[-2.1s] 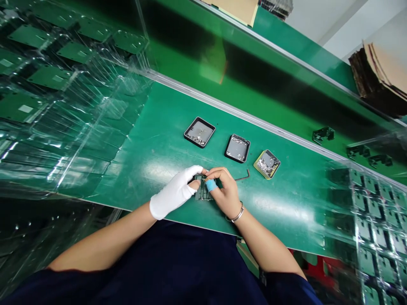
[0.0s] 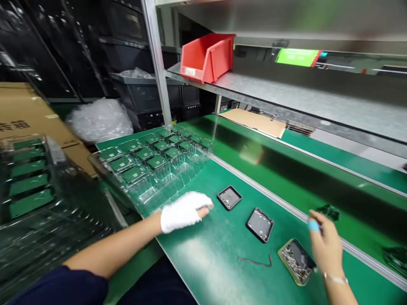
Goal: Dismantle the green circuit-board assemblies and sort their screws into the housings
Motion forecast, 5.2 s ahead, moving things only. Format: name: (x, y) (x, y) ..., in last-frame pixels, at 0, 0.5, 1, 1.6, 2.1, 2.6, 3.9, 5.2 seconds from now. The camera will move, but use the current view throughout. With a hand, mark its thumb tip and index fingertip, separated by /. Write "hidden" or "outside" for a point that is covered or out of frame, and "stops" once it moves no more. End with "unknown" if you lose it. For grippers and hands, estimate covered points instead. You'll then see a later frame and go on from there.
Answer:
green circuit-board assembly: (205, 143) (206, 144) (210, 137) (242, 244) (227, 247) (227, 247) (227, 247) (224, 265)
left hand: (205, 205)/(210, 205) (194, 150)/(197, 151) (202, 144)/(208, 137) (213, 257)/(231, 255) (225, 196)/(222, 199) (225, 199)/(223, 201) (219, 264)/(205, 280) (223, 271)/(233, 254)
right hand: (302, 229)/(299, 218) (247, 269)/(238, 253) (256, 268)/(249, 253) (240, 255)/(250, 225) (224, 266)/(236, 234) (253, 260)/(245, 248) (222, 285)/(214, 279) (238, 266)/(234, 263)

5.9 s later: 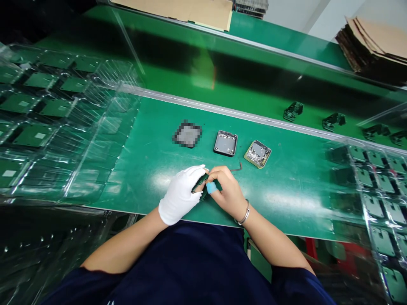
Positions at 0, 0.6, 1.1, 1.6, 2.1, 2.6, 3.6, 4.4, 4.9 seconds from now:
black L-shaped hex key: (235, 169) (235, 169) (235, 169) (235, 169) (235, 169) (235, 169) (235, 169) (204, 176) (206, 176)
left hand: (203, 180)/(210, 173) (206, 185)/(205, 170) (196, 179)/(194, 164) (198, 187)/(198, 195) (205, 195)/(203, 174) (203, 187)/(207, 173) (194, 179)/(197, 176) (191, 191)/(188, 173) (192, 192)/(189, 173)
right hand: (212, 183)/(208, 184) (224, 166)/(219, 164) (231, 144)/(229, 146) (201, 193)/(197, 196) (213, 185)/(211, 188) (216, 181)/(209, 181) (209, 182)/(202, 182) (215, 180)/(207, 180) (215, 185)/(208, 184)

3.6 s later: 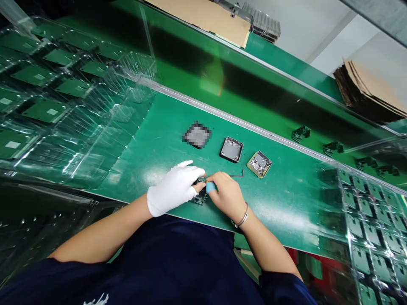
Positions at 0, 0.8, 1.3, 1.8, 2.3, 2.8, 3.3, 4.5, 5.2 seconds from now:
green circuit-board assembly: (200, 191) (195, 171) (198, 165) (207, 169) (226, 183) (234, 188) (228, 183) (206, 178) (269, 129)
black L-shaped hex key: (235, 175) (210, 177) (210, 177) (234, 174) stops
left hand: (201, 179)/(203, 177) (194, 190)/(194, 173) (194, 191)/(195, 172) (197, 193)/(195, 172) (200, 189)/(202, 170) (198, 189)/(201, 168) (206, 185)/(200, 193) (204, 176)/(208, 169) (196, 168)/(195, 162)
right hand: (213, 184)/(206, 183) (217, 183)/(210, 182) (216, 188)/(210, 186) (214, 180)/(214, 180) (243, 169)/(237, 167) (267, 163)/(264, 162) (214, 191)/(210, 192) (211, 177)/(211, 172) (269, 126)/(268, 128)

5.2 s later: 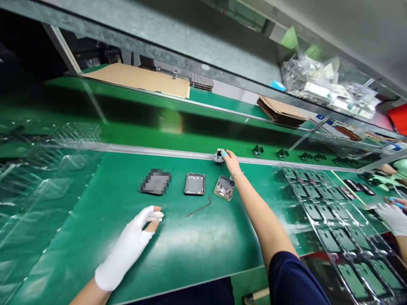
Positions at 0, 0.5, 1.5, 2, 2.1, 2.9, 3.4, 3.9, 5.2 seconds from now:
green circuit-board assembly: (219, 156) (229, 146) (223, 157) stops
green circuit-board assembly: hidden outside outside outside outside (151, 277) (171, 231) (175, 228) (176, 229)
left hand: (160, 218)/(159, 211) (164, 218)/(167, 215) outside outside outside (155, 243)/(159, 260) (147, 179)/(150, 181) (165, 191)/(167, 192) (181, 234)/(179, 214)
right hand: (221, 153)/(221, 153) (233, 141)/(231, 144) (202, 234)/(190, 236) unknown

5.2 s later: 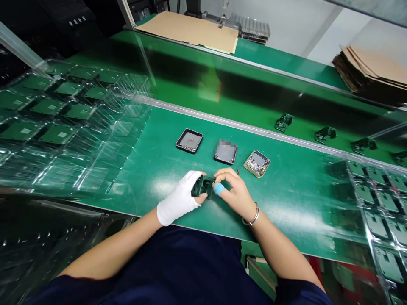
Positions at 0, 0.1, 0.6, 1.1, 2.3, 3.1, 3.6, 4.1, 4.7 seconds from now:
green circuit-board assembly: (203, 186) (203, 188) (202, 193) (203, 189) (204, 187) (201, 192) (202, 192) (199, 201) (198, 189)
black L-shaped hex key: (237, 171) (237, 171) (237, 171) (237, 171) (237, 171) (237, 171) (237, 171) (237, 171) (215, 178)
left hand: (206, 192)/(207, 175) (207, 194)/(208, 177) (206, 197)/(207, 182) (203, 187)/(211, 176) (199, 186)/(198, 170) (204, 194)/(206, 179) (205, 198)/(205, 179) (200, 188)/(198, 194) (194, 197)/(195, 178)
right hand: (217, 184)/(216, 186) (215, 188)/(213, 189) (215, 189)/(211, 192) (214, 185)/(211, 188) (232, 146)/(230, 148) (213, 188)/(210, 189) (216, 187)/(208, 182) (211, 196)/(204, 195) (221, 178)/(216, 177)

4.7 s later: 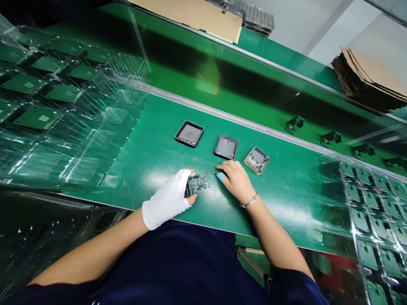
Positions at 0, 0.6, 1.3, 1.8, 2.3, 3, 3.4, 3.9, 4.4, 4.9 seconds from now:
black L-shaped hex key: (216, 174) (205, 177) (234, 168) stops
left hand: (193, 193)/(194, 173) (188, 192)/(191, 172) (190, 191)/(189, 172) (197, 190)/(198, 167) (199, 190)/(200, 169) (195, 185)/(196, 164) (210, 191)/(204, 202) (205, 186)/(194, 197) (201, 175)/(206, 169) (203, 171)/(205, 171)
right hand: (221, 174)/(215, 172) (215, 185)/(208, 183) (214, 178)/(211, 177) (208, 191)/(201, 187) (257, 162)/(250, 159) (262, 159)/(257, 156) (209, 197)/(210, 199) (209, 192)/(208, 193) (210, 176)/(208, 177) (209, 176)/(207, 175)

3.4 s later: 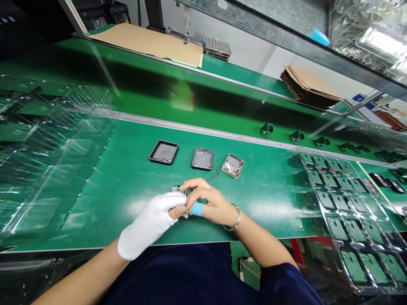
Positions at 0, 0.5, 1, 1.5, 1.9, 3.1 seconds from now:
green circuit-board assembly: (181, 199) (182, 196) (182, 198) (182, 198) (182, 197) (247, 126)
left hand: (187, 203)/(184, 216) (181, 200)/(174, 214) (179, 190)/(185, 184) (181, 186)/(184, 185) (180, 187)/(181, 177) (181, 189)/(184, 180)
right hand: (185, 210)/(188, 211) (186, 205)/(186, 207) (189, 189)/(187, 190) (188, 189)/(186, 188) (188, 188)/(186, 182) (250, 116)/(251, 116)

